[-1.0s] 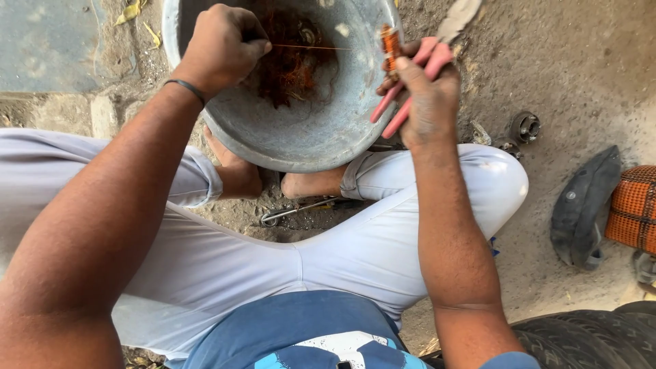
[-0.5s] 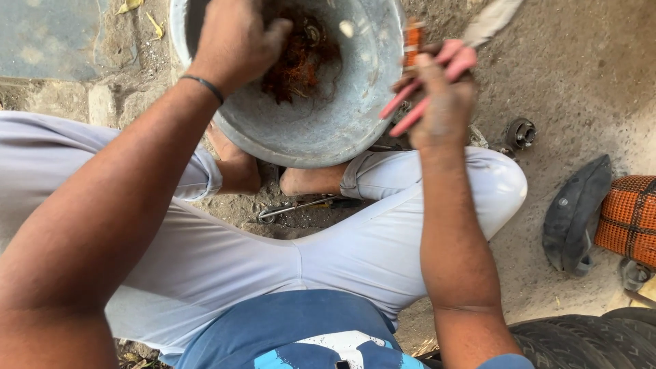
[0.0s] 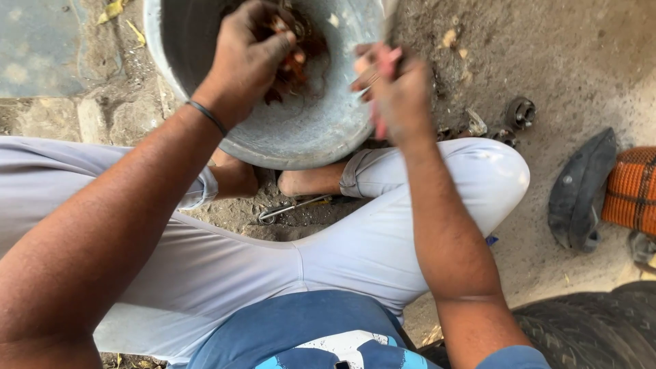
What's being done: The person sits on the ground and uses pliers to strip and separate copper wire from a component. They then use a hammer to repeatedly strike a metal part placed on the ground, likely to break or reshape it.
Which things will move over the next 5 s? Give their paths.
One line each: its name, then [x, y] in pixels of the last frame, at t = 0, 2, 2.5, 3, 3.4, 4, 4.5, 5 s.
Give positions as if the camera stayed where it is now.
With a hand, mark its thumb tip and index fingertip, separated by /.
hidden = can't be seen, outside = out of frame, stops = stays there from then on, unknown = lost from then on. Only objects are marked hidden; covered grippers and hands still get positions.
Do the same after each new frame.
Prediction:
red-handled pliers: [386, 67] [454, 97] stops
small copper-wound component: [365, 68] hidden [303, 70] [308, 65] [314, 67] stops
round metal basin: [272, 67] [386, 34] hidden hidden hidden hidden hidden hidden
steel sledge hammer: hidden [344, 84] [344, 84] [344, 84] [344, 66] [346, 71] [348, 74] [347, 77]
right hand: [364, 67]/[369, 65] [413, 8]/[403, 17] unknown

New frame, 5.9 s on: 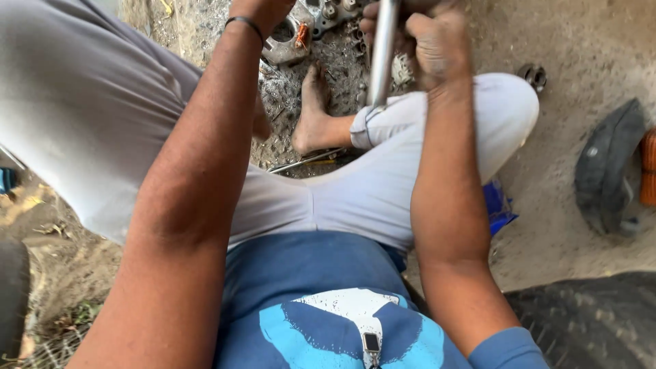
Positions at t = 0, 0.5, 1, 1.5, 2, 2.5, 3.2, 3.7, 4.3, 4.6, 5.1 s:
steel sledge hammer: [385, 41] [418, 43] [427, 40] [445, 34] [449, 52] [443, 46] [435, 56] [379, 43] outside [348, 37] [415, 49]
steel chisel: outside outside outside [280, 1] [295, 31] [290, 15] [313, 26] [326, 34] [324, 35] [322, 43] [302, 19]
right hand: [390, 7]/outside [412, 21]/[418, 13] outside [443, 25]/[435, 20] [442, 34]/[426, 29] [434, 30]/[420, 24] [424, 43]/[415, 32] [357, 43]/[363, 30] outside [346, 37]/[352, 43] [396, 52]/[399, 67]

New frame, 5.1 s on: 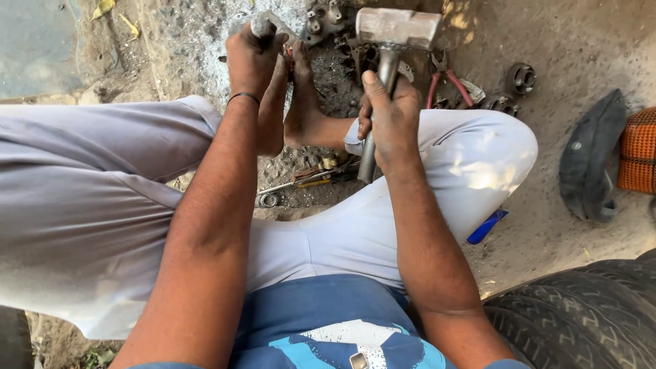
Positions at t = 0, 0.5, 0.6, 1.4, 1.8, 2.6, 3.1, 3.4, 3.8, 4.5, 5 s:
steel sledge hammer: [390, 59] [377, 62] [371, 61] [494, 34] [365, 56] [360, 68] [361, 73] [358, 75] [315, 59] [324, 58] [379, 70]
steel chisel: [262, 28] [276, 46] [286, 52] [297, 51] [272, 43] [272, 41] [270, 43] [283, 48] [285, 49] [289, 50] [243, 19]
left hand: [285, 34]/[272, 34] [296, 53]/[285, 50] [301, 55]/[294, 45] [301, 63]/[286, 39] [287, 48]/[278, 40] [290, 44]/[282, 42] [292, 46]/[283, 45] [299, 52]/[291, 46] [302, 61]/[295, 48] [295, 53]/[290, 40] [270, 17]/[266, 24]
right hand: [368, 75]/[372, 90] [357, 82]/[363, 94] [350, 83]/[356, 87] [460, 23]/[427, 30] [341, 88]/[351, 102] [337, 86]/[344, 101] [338, 91]/[345, 107] [337, 95]/[344, 108] [307, 80]/[320, 80] [320, 79]/[331, 93] [356, 95]/[359, 108]

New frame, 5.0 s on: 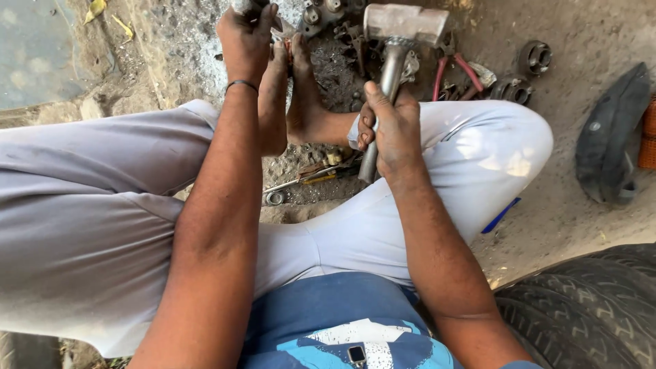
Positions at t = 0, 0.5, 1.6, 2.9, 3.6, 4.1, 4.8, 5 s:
steel sledge hammer: [396, 56] [391, 54] [386, 8] [387, 27] outside [357, 26] [406, 25] [422, 49]
steel chisel: [246, 7] [280, 24] [293, 35] [286, 22] [332, 39] [324, 34] [311, 27] [305, 24]
left hand: [275, 4]/[271, 12] [300, 27]/[290, 22] [299, 39]/[292, 29] [310, 13]/[298, 26] [326, 42]/[317, 30] [311, 41]/[309, 31] [314, 24]/[302, 20] [310, 11]/[300, 22]
right hand: [371, 85]/[375, 99] [369, 84]/[373, 97] [361, 65]/[373, 76] [347, 76]/[358, 80] [411, 23]/[420, 38] [344, 75]/[339, 63] [370, 69]/[382, 78] [383, 82]/[392, 95]

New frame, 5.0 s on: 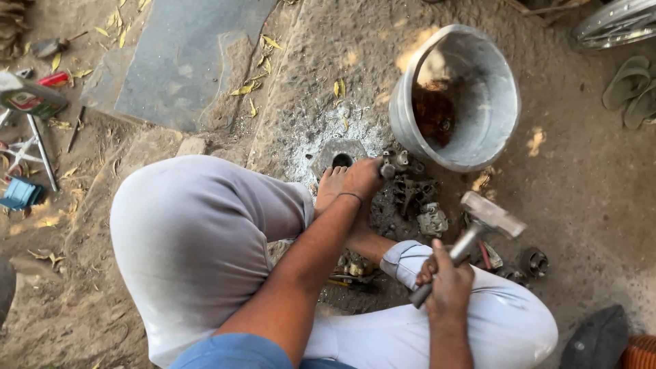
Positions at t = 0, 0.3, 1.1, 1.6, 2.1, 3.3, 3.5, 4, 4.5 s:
steel sledge hammer: [476, 232] [454, 220] [447, 217] [444, 217] [452, 222] [449, 221] [414, 194] [412, 190] [408, 199]
steel chisel: [386, 170] [376, 159] [374, 159] [371, 156] [355, 148] [382, 177] [384, 178] stops
left hand: [395, 165]/[383, 167] [392, 160]/[381, 164] [395, 164]/[366, 166] [391, 161]/[366, 170] [379, 145]/[375, 160] [390, 180]/[383, 173] [385, 187]/[383, 177] [396, 184]/[397, 174] [393, 188]/[396, 176]
right hand: [438, 240]/[441, 252] [424, 232]/[424, 246] [418, 230]/[418, 245] [416, 231]/[419, 243] [423, 238]/[422, 252] [412, 242]/[419, 251] [391, 221]/[400, 217] [390, 218]/[398, 223] [385, 221]/[391, 231]

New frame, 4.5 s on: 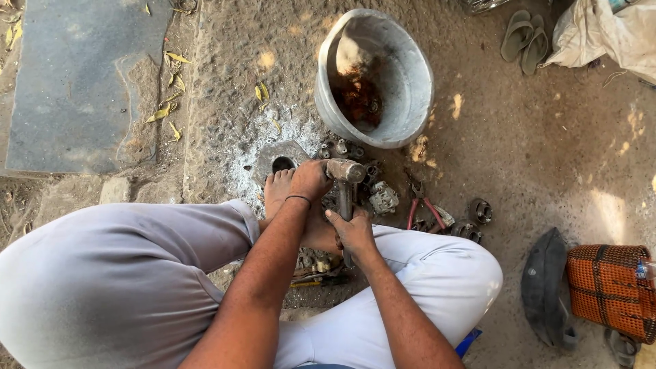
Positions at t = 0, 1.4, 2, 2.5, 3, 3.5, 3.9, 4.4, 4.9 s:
steel sledge hammer: [345, 184] [577, 241] [392, 203] [388, 200] [338, 181] [378, 184] [413, 187] [402, 202] [360, 186]
steel chisel: [326, 170] [335, 171] [291, 153] [299, 162] [315, 171] [328, 170] [319, 161] [301, 162] [316, 171]
left hand: [332, 178]/[332, 165] [331, 176]/[332, 166] [312, 149]/[306, 155] [321, 158]/[311, 157] [326, 176]/[323, 166] [330, 175]/[329, 167] [330, 159]/[324, 160] [322, 159]/[308, 161] [329, 171]/[319, 172]
right hand: [329, 211]/[338, 220] [474, 188]/[467, 201] [360, 230]/[366, 243] [358, 228]/[362, 239] [325, 214]/[334, 221] [459, 232]/[452, 242] [373, 232]/[379, 244] [371, 228]/[373, 237] [341, 216]/[349, 226]

